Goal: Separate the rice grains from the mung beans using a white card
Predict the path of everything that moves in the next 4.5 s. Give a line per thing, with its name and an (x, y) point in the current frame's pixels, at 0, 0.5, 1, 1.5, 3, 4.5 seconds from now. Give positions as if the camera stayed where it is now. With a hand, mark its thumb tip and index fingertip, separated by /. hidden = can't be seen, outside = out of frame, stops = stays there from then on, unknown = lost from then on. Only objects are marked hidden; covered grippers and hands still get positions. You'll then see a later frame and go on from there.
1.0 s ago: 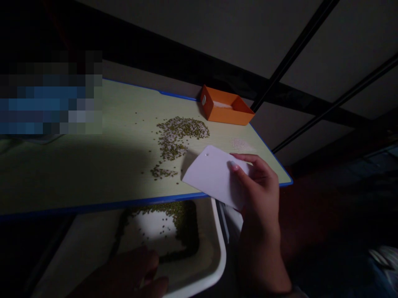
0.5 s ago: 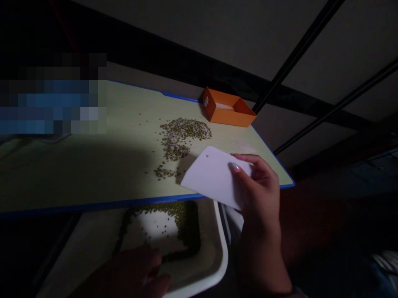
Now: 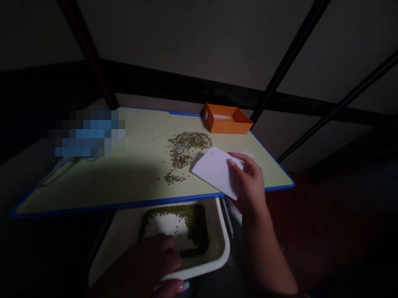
white card: (217, 171) (215, 171) (212, 168) hidden (226, 171) (190, 197)
white plastic tub with mung beans: (163, 238) (165, 228) (162, 226) (155, 230) hidden (154, 228)
left hand: (177, 284)/(178, 270) (181, 270)/(172, 260) (182, 252)/(173, 246) (181, 245)/(169, 249) unknown
right hand: (229, 161)/(230, 156) (224, 162)/(223, 157) (223, 155)/(223, 149) unknown

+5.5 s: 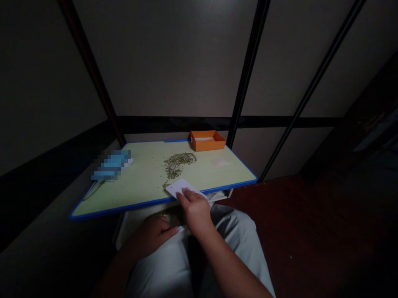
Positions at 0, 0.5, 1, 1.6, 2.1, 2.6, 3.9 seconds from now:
white card: (182, 190) (186, 176) (181, 180) (199, 169) (219, 156) (215, 163) (196, 175)
white plastic tub with mung beans: (155, 223) (156, 224) (156, 223) (158, 222) (158, 221) (160, 222) (163, 232)
left hand: (179, 230)/(168, 239) (179, 228)/(166, 239) (179, 228)/(166, 239) (179, 229)/(165, 241) (179, 226)/(164, 240) (181, 234)/(167, 242) (171, 262)/(173, 241)
right hand: (182, 202)/(176, 193) (191, 190)/(184, 180) (185, 191)/(179, 183) (208, 171)/(202, 164) (225, 161)/(222, 158) (224, 161)/(226, 156) (201, 165)/(199, 162)

